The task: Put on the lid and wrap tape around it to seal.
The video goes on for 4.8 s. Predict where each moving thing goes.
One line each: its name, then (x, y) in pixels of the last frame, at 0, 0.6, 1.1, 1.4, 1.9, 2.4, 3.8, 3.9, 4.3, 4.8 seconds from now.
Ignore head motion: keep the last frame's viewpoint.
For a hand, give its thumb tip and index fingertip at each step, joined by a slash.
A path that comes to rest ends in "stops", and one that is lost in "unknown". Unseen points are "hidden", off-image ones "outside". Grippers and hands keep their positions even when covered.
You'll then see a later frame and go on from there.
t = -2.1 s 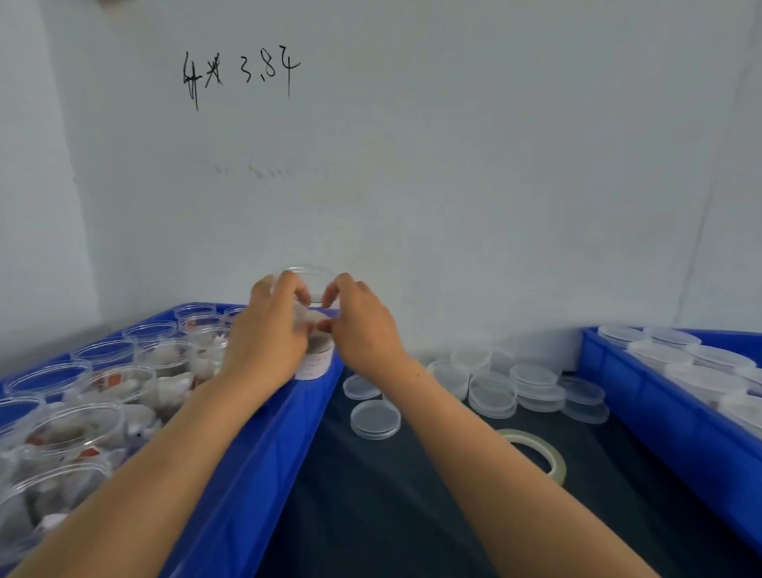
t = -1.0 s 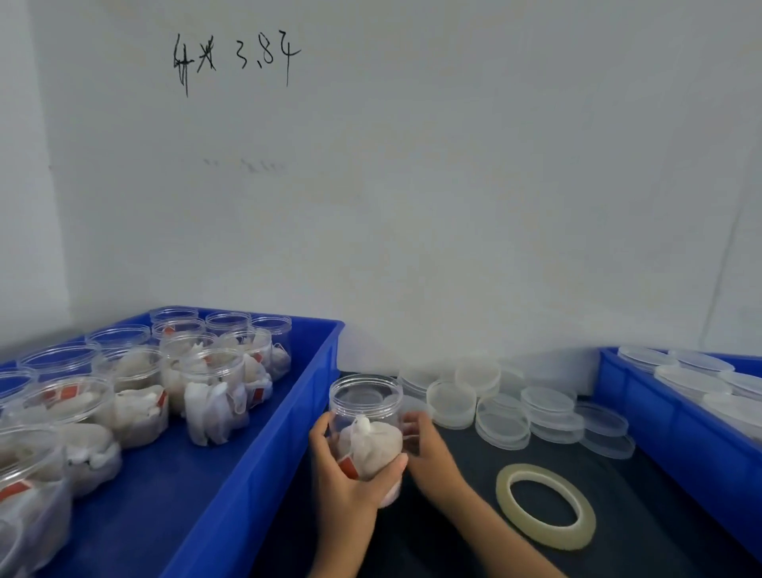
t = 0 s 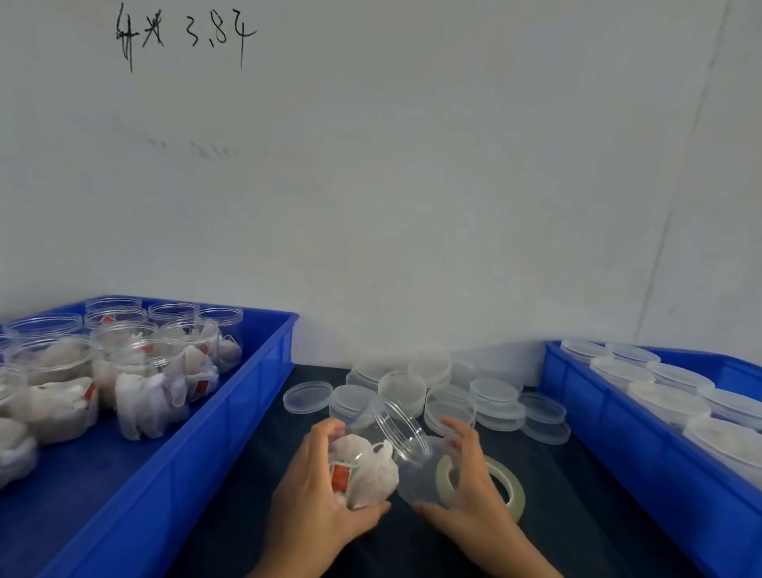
clear plastic jar of tea bags: (371, 459) (387, 464) (397, 469) (393, 467) (401, 473) (393, 470) (391, 467) (394, 468) (404, 469) (402, 468)
translucent plastic lid: (429, 473) (469, 454) (448, 444) (452, 449) (460, 472) (449, 467) (447, 459) (449, 462) (461, 458) (444, 433)
left hand: (399, 519)/(353, 432) (411, 531)/(376, 426) (418, 538)/(393, 428) (403, 529)/(361, 421) (392, 472)/(364, 411) (390, 460)/(378, 427) (376, 454)/(369, 427) (378, 456)/(375, 435) (407, 503)/(381, 430) (412, 531)/(373, 442)
right hand: (407, 506)/(435, 419) (465, 440)/(467, 404) (445, 450)/(466, 466) (448, 452)/(442, 416) (455, 442)/(444, 413) (444, 445)/(433, 409) (445, 444)/(438, 403) (452, 446)/(439, 405) (464, 438)/(446, 413) (435, 444)/(433, 395)

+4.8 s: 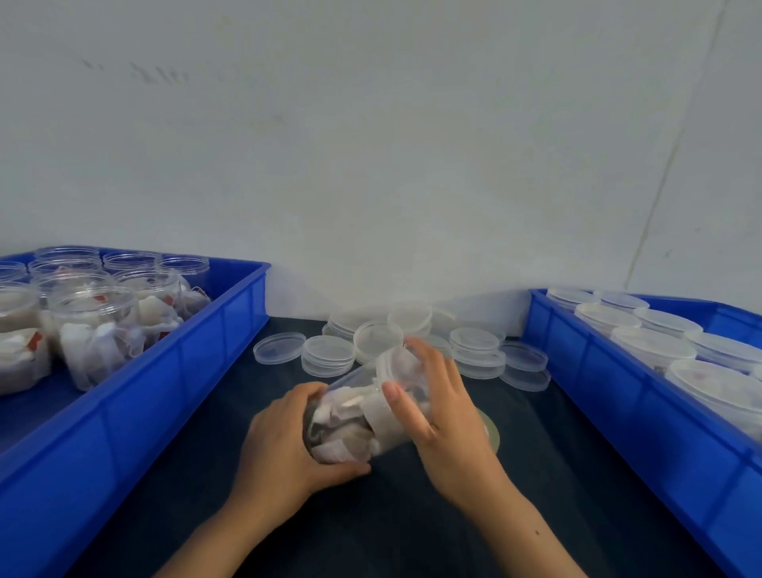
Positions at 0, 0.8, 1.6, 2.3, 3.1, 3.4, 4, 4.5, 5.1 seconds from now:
clear plastic jar of tea bags: (361, 412) (315, 400) (308, 392) (308, 392) (308, 392) (308, 392) (308, 392) (308, 392) (324, 411)
translucent plastic lid: (405, 375) (314, 352) (313, 352) (313, 352) (313, 352) (313, 352) (313, 352) (313, 352) (327, 359)
roll of clear tape: (476, 434) (441, 420) (400, 430) (394, 429) (393, 427) (391, 428) (386, 424) (396, 416) (393, 423)
left hand: (372, 475)/(336, 388) (329, 399)/(294, 383) (366, 447)/(372, 440) (360, 433)/(362, 428) (358, 433)/(361, 425) (358, 436)/(358, 431) (355, 427)/(352, 434) (367, 430)/(350, 402) (360, 414)/(318, 353)
right hand: (388, 385)/(395, 337) (412, 407)/(431, 446) (377, 452)/(366, 460) (369, 453)/(359, 461) (368, 456)/(360, 462) (368, 457)/(356, 464) (371, 435)/(374, 453) (392, 422)/(382, 442) (378, 402)/(380, 432)

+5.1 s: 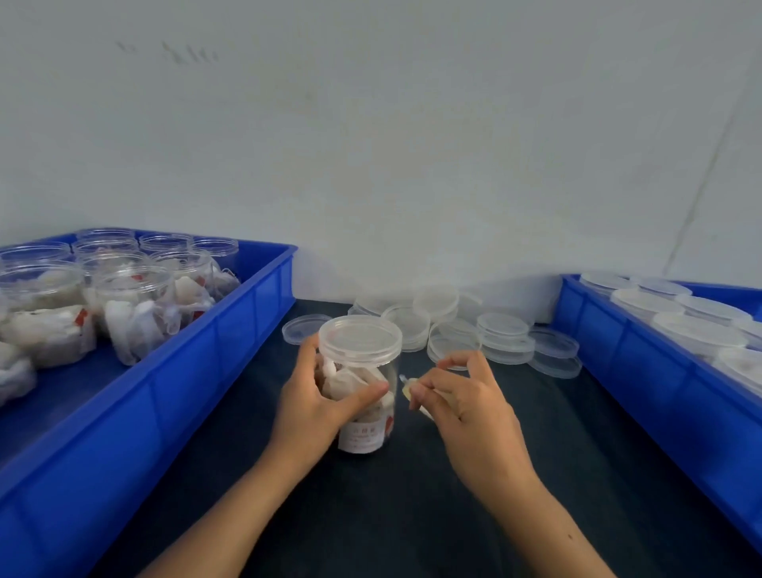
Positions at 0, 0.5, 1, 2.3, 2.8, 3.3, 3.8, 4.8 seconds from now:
clear plastic jar of tea bags: (360, 389) (387, 413) (392, 416) (382, 418) (381, 421) (383, 415) (378, 403) (370, 403)
translucent plastic lid: (360, 338) (406, 353) (412, 356) (394, 355) (394, 359) (399, 356) (387, 350) (376, 347)
roll of clear tape: (426, 403) (474, 438) (477, 447) (468, 396) (471, 377) (457, 385) (442, 393) (447, 389)
left hand: (393, 393)/(350, 333) (418, 403)/(381, 328) (430, 413)/(393, 336) (423, 387)/(377, 342) (412, 390)/(383, 347) (406, 383)/(379, 352) (438, 407)/(375, 324) (414, 380)/(353, 324)
right hand: (411, 382)/(413, 411) (437, 385)/(445, 416) (432, 380)/(446, 415) (455, 385)/(475, 429) (449, 375)/(471, 409) (434, 373)/(462, 421) (412, 382)/(463, 429) (419, 384)/(451, 423)

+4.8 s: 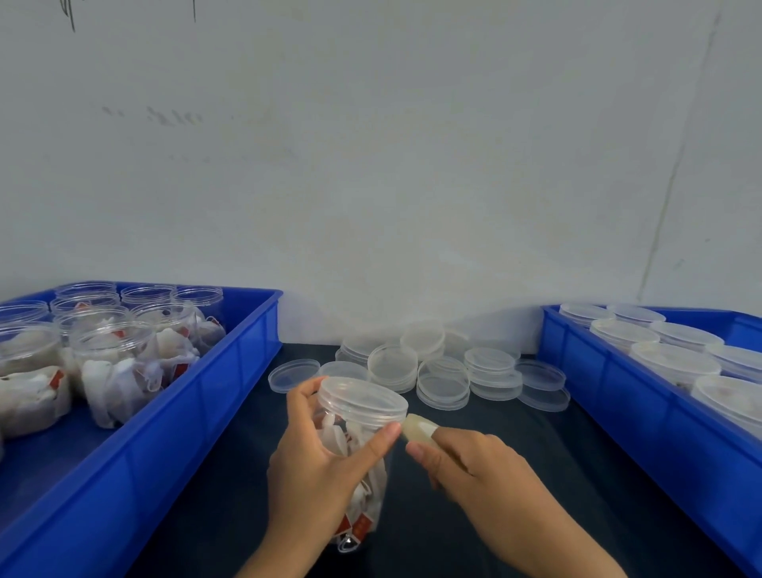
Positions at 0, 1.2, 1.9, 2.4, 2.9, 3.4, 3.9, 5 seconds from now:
clear plastic jar of tea bags: (356, 465) (370, 476) (373, 455) (367, 459) (358, 459) (367, 479) (372, 468) (366, 482)
translucent plastic lid: (362, 399) (382, 410) (377, 403) (367, 405) (362, 400) (375, 414) (377, 407) (377, 414)
roll of clear tape: (436, 439) (451, 422) (436, 431) (441, 450) (478, 414) (466, 421) (441, 434) (453, 432)
left hand: (401, 435)/(338, 376) (397, 449)/(357, 385) (425, 448)/(360, 374) (410, 447)/(353, 381) (400, 440)/(347, 376) (399, 466)/(359, 383) (390, 432)/(354, 367) (399, 473)/(353, 391)
right hand: (407, 436)/(442, 473) (432, 415)/(444, 438) (421, 429)/(442, 467) (406, 440)/(456, 486) (436, 419)/(461, 438) (427, 426)/(445, 453) (413, 425)/(453, 475) (426, 424)/(472, 471)

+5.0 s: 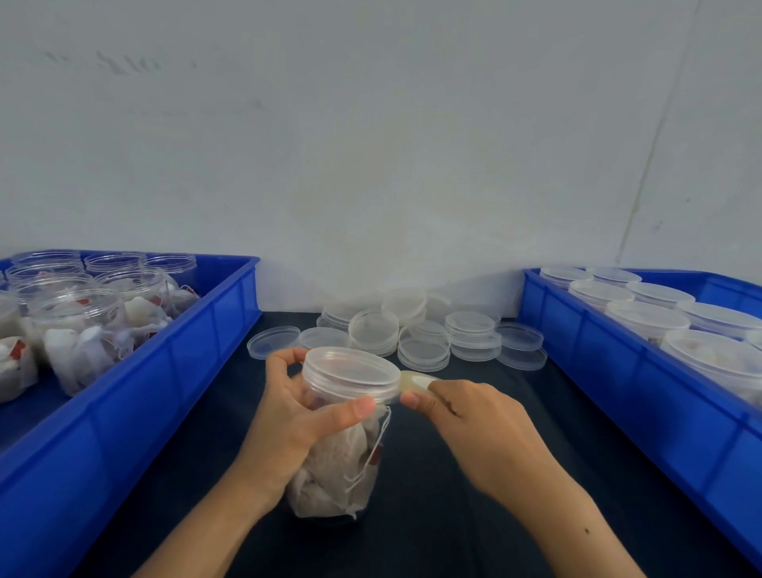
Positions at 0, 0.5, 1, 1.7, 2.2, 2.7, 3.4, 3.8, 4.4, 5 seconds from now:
clear plastic jar of tea bags: (341, 437) (343, 433) (334, 430) (345, 432) (340, 413) (328, 425) (349, 429) (339, 424) (338, 439) (343, 429)
translucent plastic lid: (351, 372) (355, 368) (338, 366) (357, 370) (345, 365) (336, 365) (358, 368) (343, 366) (346, 372) (351, 368)
roll of clear tape: (429, 387) (415, 397) (398, 403) (428, 381) (414, 394) (418, 401) (411, 403) (407, 405) (424, 381) (416, 385)
left hand: (372, 427)/(328, 350) (373, 411)/(353, 357) (375, 402)/(329, 349) (380, 420)/(332, 344) (392, 414)/(326, 322) (367, 405)/(339, 348) (366, 387)/(345, 342) (390, 407)/(335, 343) (363, 427)/(329, 342) (373, 407)/(343, 332)
right hand: (401, 380)/(446, 424) (384, 386)/(439, 426) (379, 394)/(405, 459) (401, 386)/(438, 418) (375, 396)/(419, 440) (389, 402)/(441, 421) (395, 378)/(442, 425) (375, 397)/(422, 433) (402, 379)/(443, 412) (384, 381)/(428, 425)

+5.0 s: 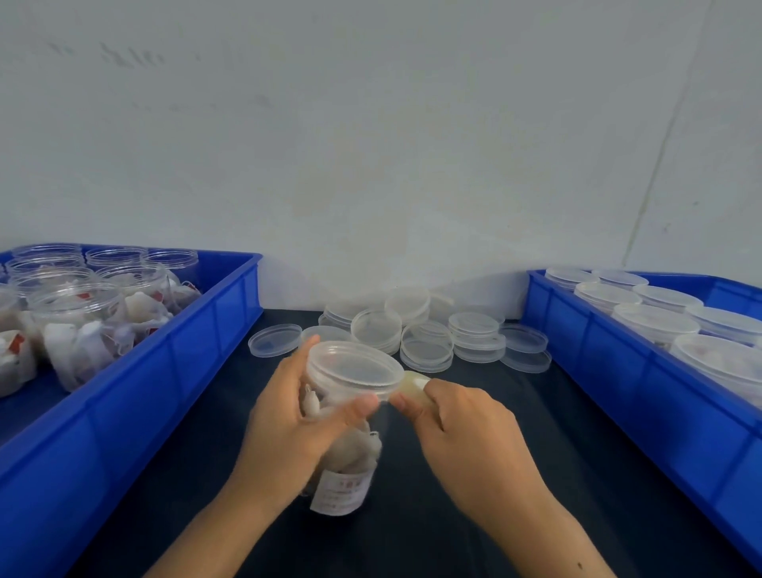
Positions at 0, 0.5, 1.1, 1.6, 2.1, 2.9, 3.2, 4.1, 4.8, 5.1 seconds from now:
clear plastic jar of tea bags: (346, 431) (335, 436) (347, 436) (348, 424) (337, 405) (346, 404) (352, 400) (355, 400) (343, 426) (356, 435)
translucent plastic lid: (355, 368) (347, 370) (349, 375) (346, 373) (348, 375) (369, 384) (376, 381) (368, 377) (341, 369) (349, 374)
roll of clear tape: (421, 387) (413, 397) (415, 386) (410, 402) (435, 399) (425, 393) (429, 388) (434, 388) (431, 418) (442, 422)
left hand: (378, 409)/(346, 331) (376, 413)/(346, 350) (406, 424)/(340, 351) (408, 416)/(336, 345) (405, 423)/(334, 332) (411, 431)/(347, 343) (414, 425)/(353, 341) (416, 432)/(343, 330) (397, 408)/(326, 337) (401, 409)/(345, 344)
right hand: (389, 382)/(433, 428) (401, 385)/(433, 411) (398, 383)/(424, 415) (382, 399)/(402, 425) (393, 398)/(425, 426) (422, 401)/(442, 426) (430, 401)/(445, 425) (439, 387)/(443, 408) (392, 399)/(400, 387) (393, 375)/(371, 344)

